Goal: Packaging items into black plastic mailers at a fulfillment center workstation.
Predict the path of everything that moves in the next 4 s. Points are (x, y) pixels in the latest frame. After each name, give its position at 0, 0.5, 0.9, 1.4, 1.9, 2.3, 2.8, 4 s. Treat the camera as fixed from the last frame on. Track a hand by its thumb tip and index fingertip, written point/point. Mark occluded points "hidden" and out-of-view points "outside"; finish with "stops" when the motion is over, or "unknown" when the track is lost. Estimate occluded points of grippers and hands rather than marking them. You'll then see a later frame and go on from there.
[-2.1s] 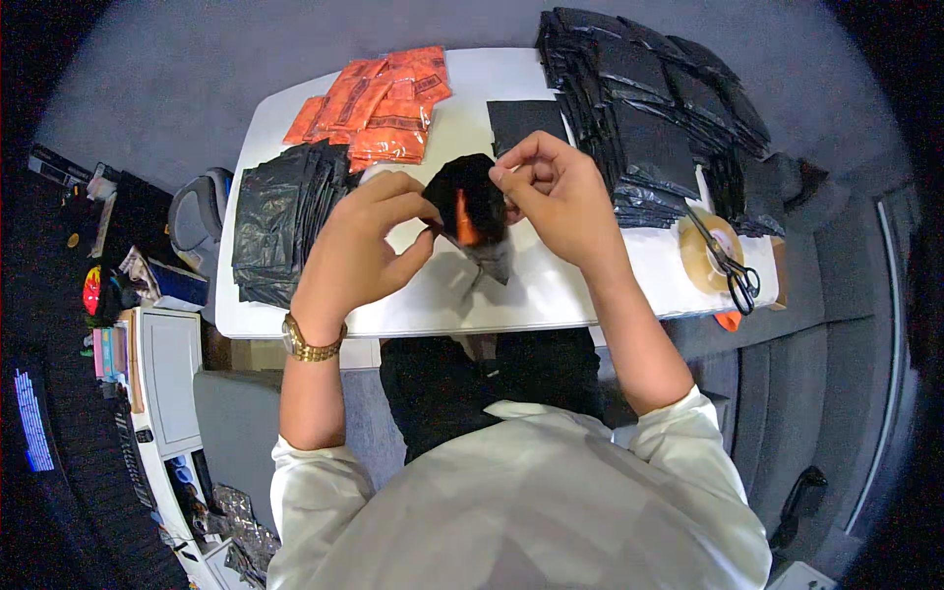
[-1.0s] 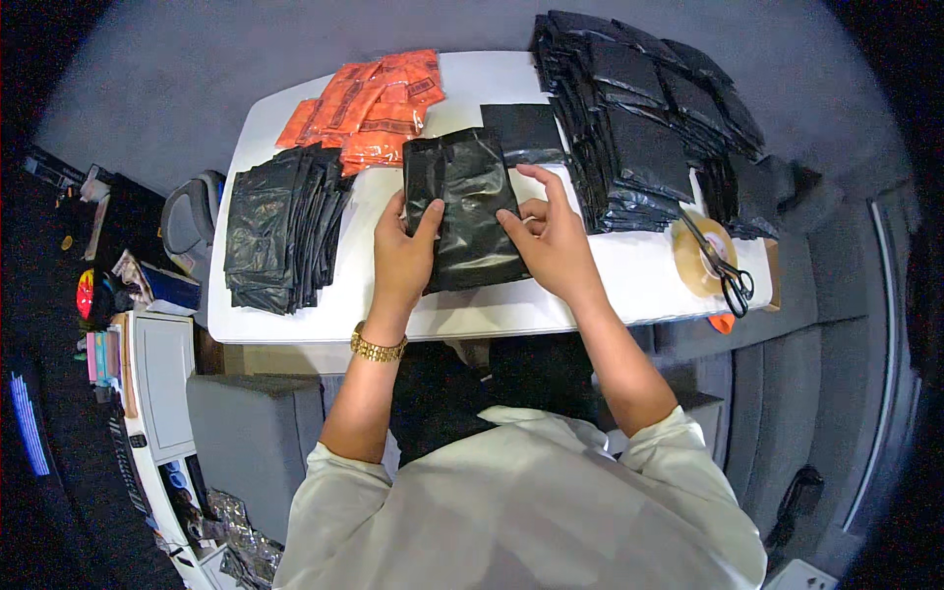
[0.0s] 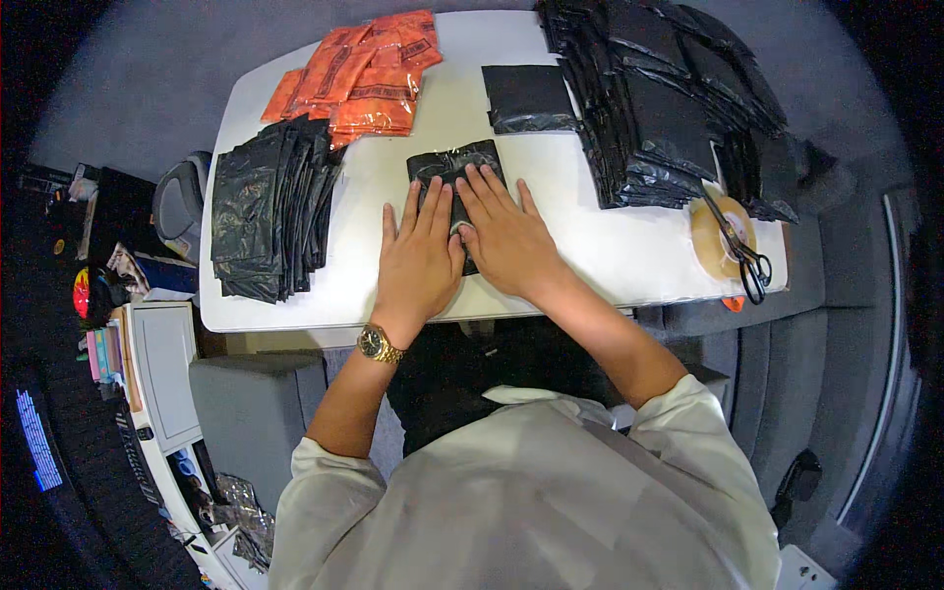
black plastic mailer: (459, 206) (458, 205) (459, 193) (459, 203) (461, 205) (433, 209) (494, 211) (491, 214)
left hand: (455, 237)/(444, 188) (456, 237)/(439, 185) (467, 246)/(455, 188) (466, 248)/(452, 187) (437, 235)/(407, 211) (407, 221)/(384, 188) (494, 229)/(486, 197) (487, 256)/(457, 208)
right hand: (466, 228)/(466, 181) (465, 229)/(468, 179) (462, 233)/(465, 182) (462, 232)/(469, 181) (485, 239)/(495, 195) (473, 252)/(471, 201) (541, 219)/(542, 178) (509, 238)/(515, 189)

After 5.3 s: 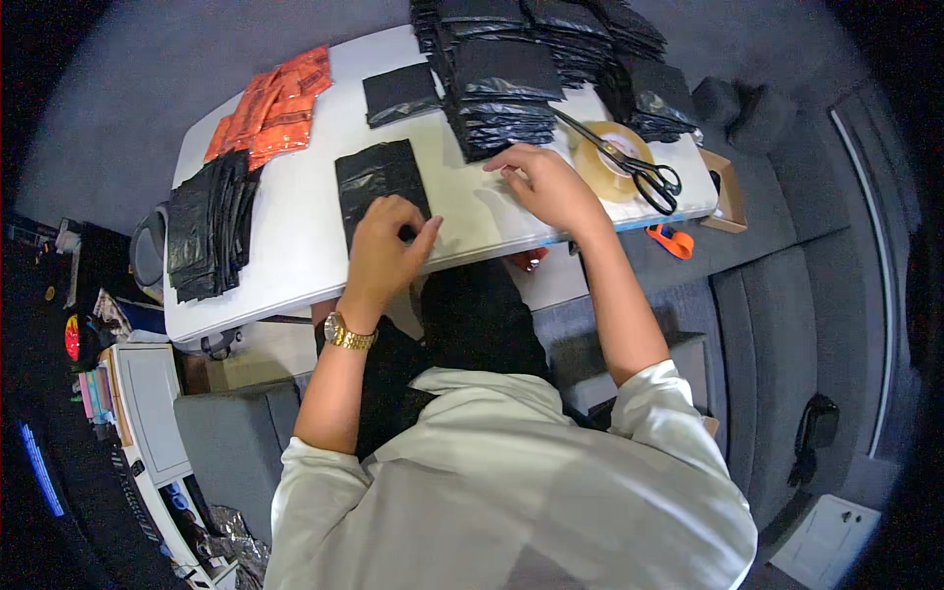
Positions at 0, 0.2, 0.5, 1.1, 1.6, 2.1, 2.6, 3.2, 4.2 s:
black plastic mailer: (382, 192) (384, 199) (384, 199) (383, 202) (371, 201) (373, 219) (374, 222) (367, 216) (363, 219)
left hand: (430, 223)/(421, 221) (502, 242)/(496, 228) (510, 251)/(506, 241) (348, 194)/(316, 163) (339, 183)/(316, 150) (327, 201)/(322, 162) (337, 220)/(342, 181) (354, 213)/(342, 165) (354, 234)/(330, 189)
right hand: (503, 175)/(489, 167) (523, 181)/(509, 172) (523, 182)/(510, 173) (407, 203)/(421, 166) (385, 175)/(396, 171) (398, 176)/(391, 166) (401, 190)/(371, 178) (381, 223)/(374, 189) (380, 237)/(379, 195)

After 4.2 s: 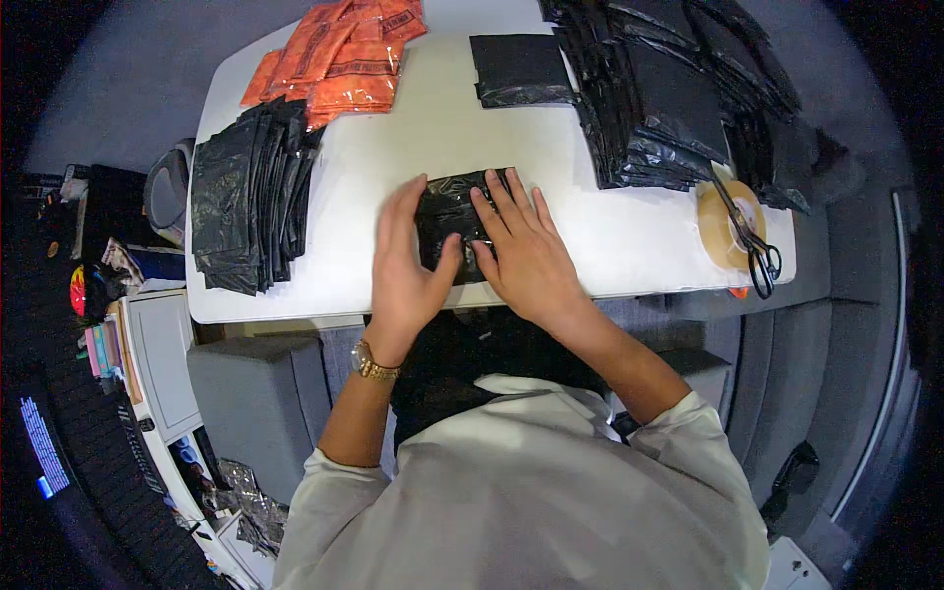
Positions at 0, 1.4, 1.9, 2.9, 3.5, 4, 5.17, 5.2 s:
black plastic mailer: (465, 226) (466, 221) (474, 218) (467, 229) (440, 210) (444, 192) (476, 188) (477, 185)
left hand: (448, 239)/(425, 179) (437, 229)/(454, 213) (465, 256)/(463, 203) (420, 207)/(402, 190) (436, 136)/(408, 107) (450, 226)/(432, 171) (430, 211)/(402, 166) (433, 203)/(408, 159)
right hand: (476, 243)/(481, 191) (481, 247)/(485, 201) (484, 246)/(488, 201) (459, 254)/(460, 196) (533, 205)/(541, 171) (446, 214)/(437, 163) (496, 195)/(524, 150) (498, 193)/(527, 151)

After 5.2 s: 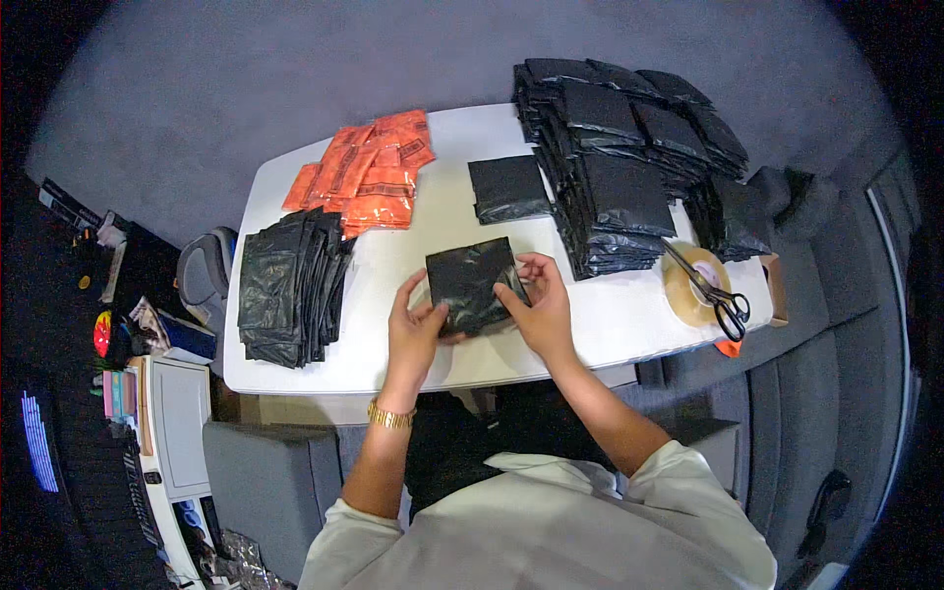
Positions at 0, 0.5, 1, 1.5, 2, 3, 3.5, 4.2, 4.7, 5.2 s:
black plastic mailer: (476, 288) (506, 168) (507, 182) stops
orange packet in clear wrap: (378, 204) (378, 204) (378, 204) (387, 202) (439, 297) (442, 298) (365, 319) stops
black plastic mailer: (273, 286) (273, 286) (273, 286) (273, 286) (273, 286) (273, 286) (273, 286) (270, 292) (344, 270) (416, 281)
left hand: (443, 305)/(422, 269) (470, 185)/(462, 163) (404, 237)/(404, 243) (412, 239)/(420, 263) (390, 296)/(395, 312) (437, 325)/(418, 287) (305, 309)/(297, 303) (289, 314)/(285, 313) (299, 312)/(310, 313) (350, 289)/(352, 286)
right hand: (494, 294)/(515, 258) (512, 278)/(532, 247) (446, 274)/(455, 244) (404, 194)/(423, 192) (476, 285)/(491, 244) (474, 329)/(475, 291) (421, 360)/(412, 332) (426, 352)/(418, 327) (405, 329)/(409, 274) (456, 267)/(459, 263)

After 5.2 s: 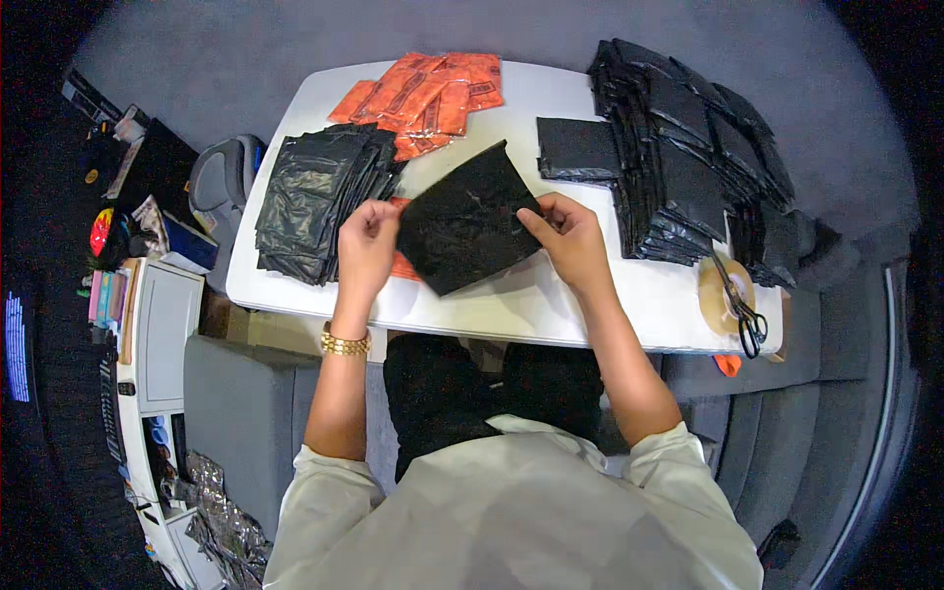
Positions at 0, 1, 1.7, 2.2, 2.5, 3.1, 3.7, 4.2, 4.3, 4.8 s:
orange packet in clear wrap: (404, 261) (404, 261) (404, 261) (404, 261) (404, 261) (470, 220) (483, 242) (509, 256) (507, 256) (517, 251)
black plastic mailer: (469, 218) (538, 255) (534, 222) (538, 237) (574, 246) (578, 248) (574, 246) stops
left hand: (395, 212)/(397, 209) (505, 213)/(502, 197) (506, 229)/(500, 215) (526, 235)/(512, 223) (482, 223)/(482, 196) (426, 217)/(430, 193) (467, 276)/(469, 238) (478, 266)/(503, 251) (478, 266)/(505, 254) (505, 249)/(508, 235)
right hand: (516, 213)/(517, 210) (539, 205)/(536, 193) (539, 210)/(538, 197) (539, 238)/(556, 225) (547, 246)/(551, 229) (540, 248)/(544, 231) (538, 245)/(543, 229) (545, 242)/(547, 223) (542, 245)/(545, 224) (542, 251)/(542, 224)

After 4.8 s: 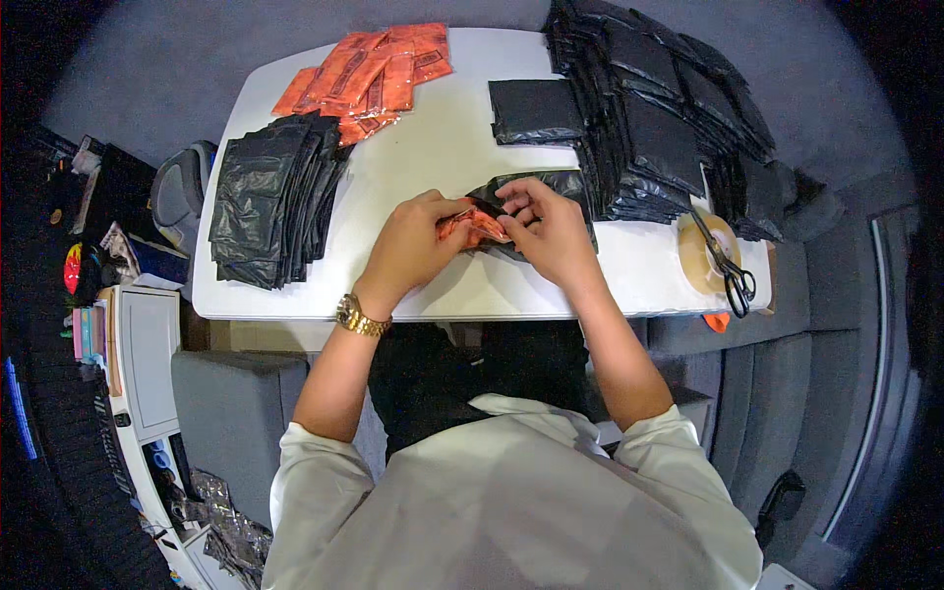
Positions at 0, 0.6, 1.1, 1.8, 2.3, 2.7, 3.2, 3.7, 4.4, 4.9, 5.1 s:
orange packet in clear wrap: (472, 227) (472, 221) (474, 233) (484, 223) (498, 230) (475, 220) (484, 247) (487, 247) (480, 256) (465, 250) (473, 242)
black plastic mailer: (534, 209) (515, 190) (527, 185) (525, 187) (526, 189) (523, 188) (539, 197) (553, 200) (541, 193) (529, 178) (558, 168)
left hand: (465, 224)/(467, 208) (469, 219)/(461, 213) (478, 234)/(468, 218) (478, 219)/(464, 212) (484, 232)/(474, 225) (485, 238)/(486, 222) (493, 254)/(492, 229) (469, 245)/(477, 221) (470, 237)/(478, 221) (459, 212)/(459, 220) (460, 209)/(480, 200)
right hand: (505, 221)/(502, 193) (500, 211)/(500, 183) (508, 219)/(511, 212) (502, 238)/(527, 231) (512, 239)/(528, 237) (506, 235)/(521, 233) (504, 250)/(524, 243) (500, 196)/(501, 182) (491, 195)/(488, 180) (483, 213)/(481, 194) (484, 201)/(483, 180)

